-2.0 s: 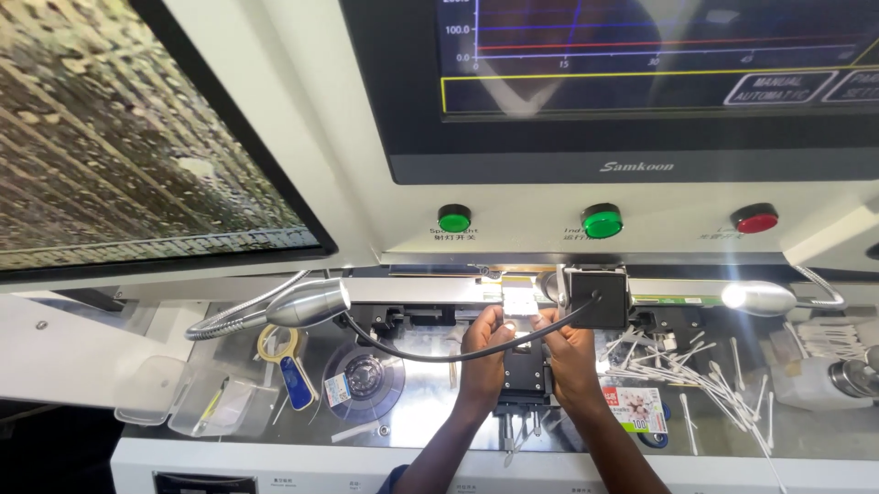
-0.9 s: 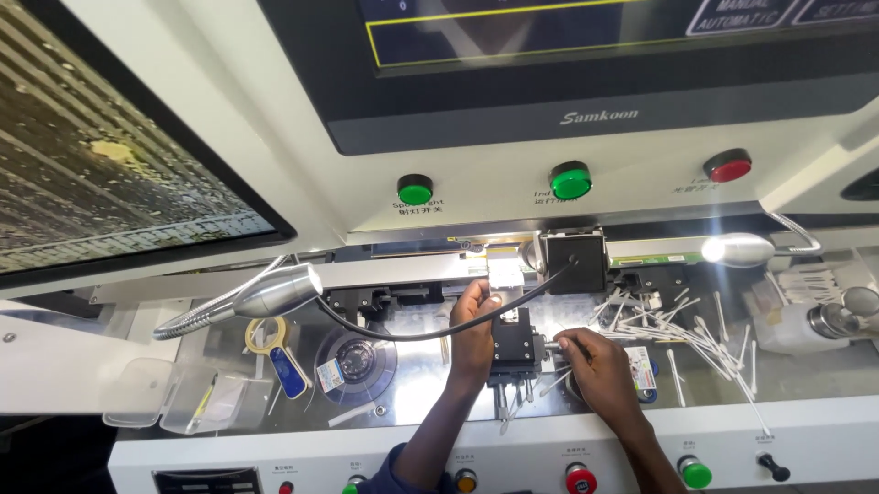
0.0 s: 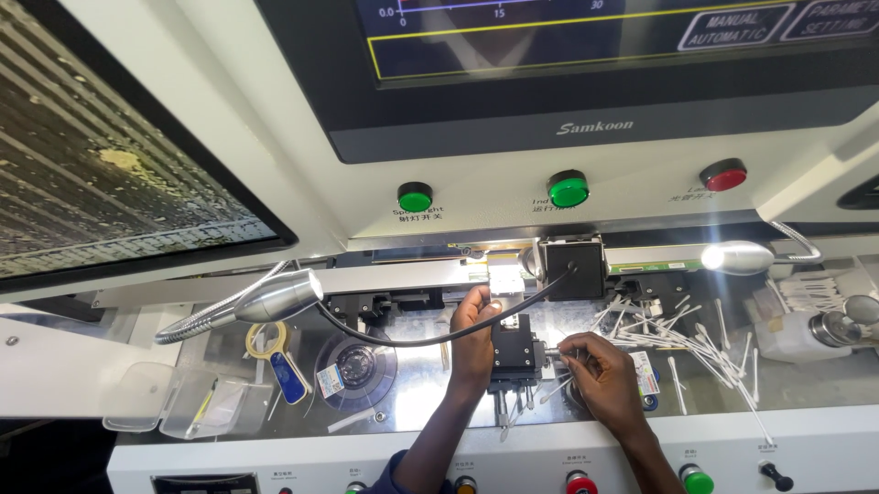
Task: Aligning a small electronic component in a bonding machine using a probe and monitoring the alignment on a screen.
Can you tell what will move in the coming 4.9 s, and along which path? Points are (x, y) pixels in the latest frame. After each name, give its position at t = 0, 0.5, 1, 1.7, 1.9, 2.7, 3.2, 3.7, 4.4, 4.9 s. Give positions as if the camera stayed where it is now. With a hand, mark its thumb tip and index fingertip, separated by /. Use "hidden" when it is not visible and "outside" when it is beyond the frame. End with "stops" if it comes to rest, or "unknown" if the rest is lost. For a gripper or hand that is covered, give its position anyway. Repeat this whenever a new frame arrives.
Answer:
right hand: (564, 359)/(560, 353) (562, 346)/(557, 353) (555, 358)/(552, 345) (543, 402)/(539, 401) (541, 410)/(538, 408) (535, 402)/(537, 412) (528, 402)/(542, 410) (528, 401)/(544, 405) (538, 396)/(540, 416) (536, 396)/(544, 421)

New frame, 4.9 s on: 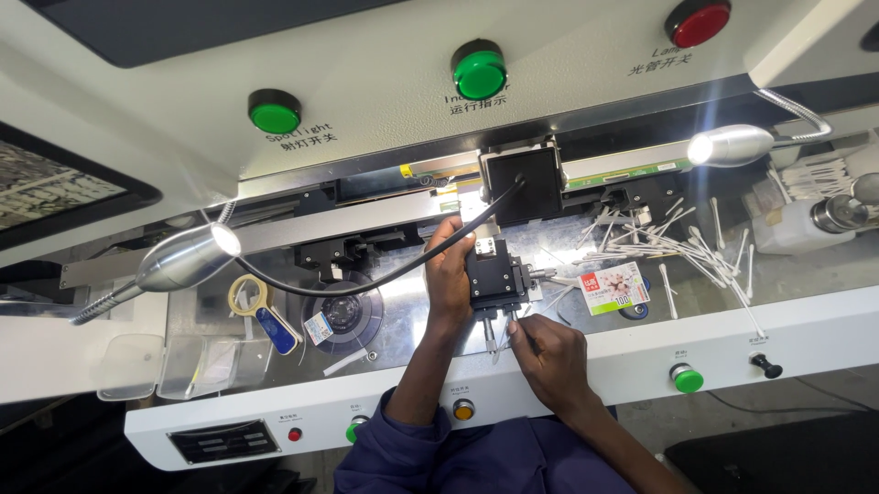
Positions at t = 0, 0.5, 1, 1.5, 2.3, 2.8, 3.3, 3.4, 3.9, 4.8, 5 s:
right hand: (514, 324)/(525, 347) (511, 327)/(523, 352) (525, 314)/(529, 335) (531, 283)/(527, 280) (512, 325)/(520, 337) (506, 333)/(524, 352) (492, 352)/(492, 361) (490, 355)/(499, 362) (535, 272)/(522, 272) (493, 349)/(496, 357) (493, 347)/(500, 366)

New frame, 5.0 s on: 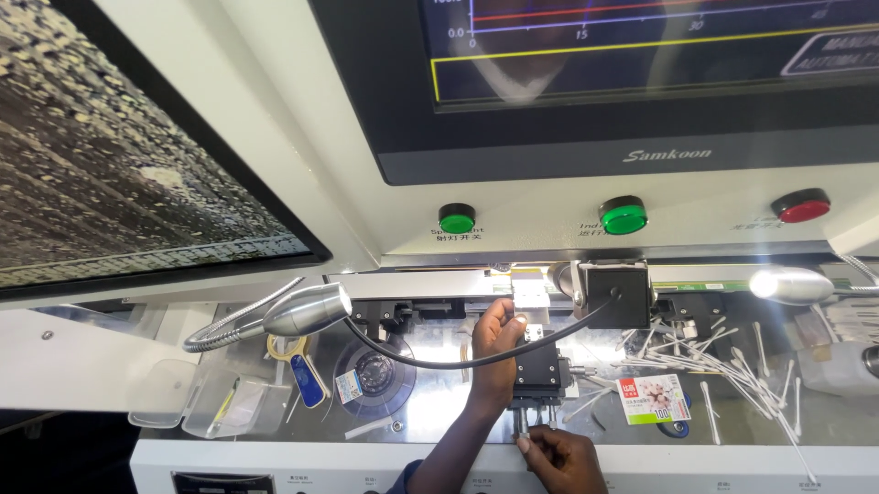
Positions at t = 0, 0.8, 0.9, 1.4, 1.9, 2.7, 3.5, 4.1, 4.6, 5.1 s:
right hand: (523, 438)/(526, 460) (530, 438)/(512, 444) (534, 439)/(505, 441) (529, 440)/(509, 440) (527, 442)/(509, 440) (530, 439)/(507, 442) (529, 439)/(504, 440) (528, 441)/(506, 440) (523, 444)/(509, 443) (523, 444)/(512, 445)

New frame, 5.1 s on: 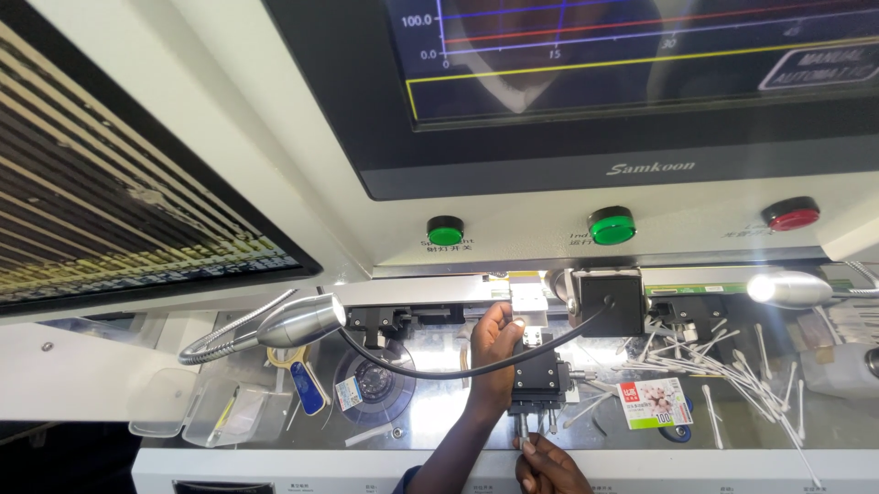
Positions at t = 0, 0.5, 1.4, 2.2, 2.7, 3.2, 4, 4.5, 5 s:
metal clamp plate with flex chip: (530, 310) (530, 309) (529, 309) (529, 307) (531, 310) (534, 323) (542, 368) stops
left hand: (520, 323)/(519, 330) (519, 324)/(520, 330) (520, 322)/(516, 332) (520, 323)/(518, 330) (517, 314)/(513, 338) (526, 337)/(520, 355) (523, 383)/(534, 396) (535, 392)/(538, 394) (536, 392)/(540, 389)
right hand: (526, 445)/(515, 445) (525, 445)/(516, 444) (526, 441)/(513, 444) (528, 438)/(513, 441) (537, 451)/(513, 439) (599, 452)/(579, 456) (563, 347)/(553, 342) (560, 348)/(555, 352) (562, 347)/(557, 352)

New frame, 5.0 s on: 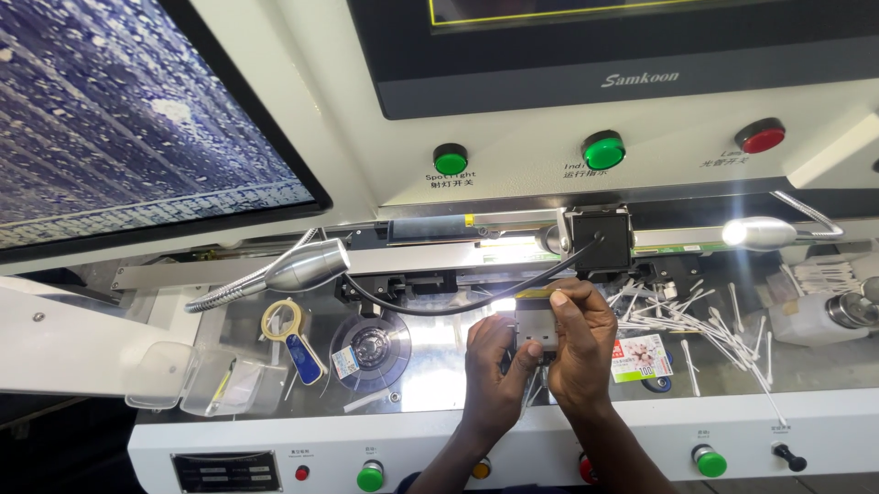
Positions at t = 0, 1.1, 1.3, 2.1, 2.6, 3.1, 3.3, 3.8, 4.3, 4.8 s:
metal clamp plate with flex chip: (536, 321) (536, 316) (534, 302) (522, 275) stops
left hand: (534, 339)/(536, 340) (534, 333)/(533, 347) (534, 314)/(530, 336) (514, 285)/(517, 294) (512, 283)/(517, 289) stops
right hand: (557, 299)/(552, 304) (560, 300)/(551, 293) (563, 305)/(543, 302) (533, 281)/(530, 278) stops

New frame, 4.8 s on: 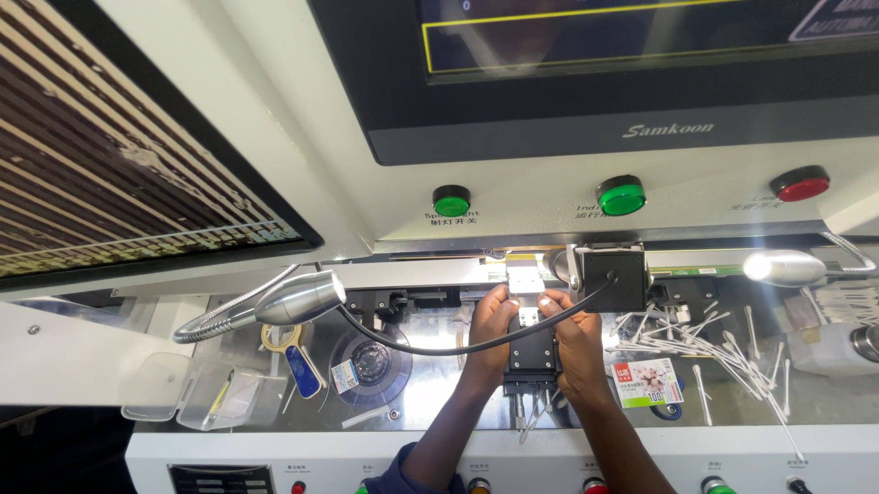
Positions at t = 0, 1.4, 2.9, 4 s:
right hand: (541, 300)/(539, 301) (554, 414)/(533, 429) (554, 410)/(535, 425) (556, 410)/(534, 421)

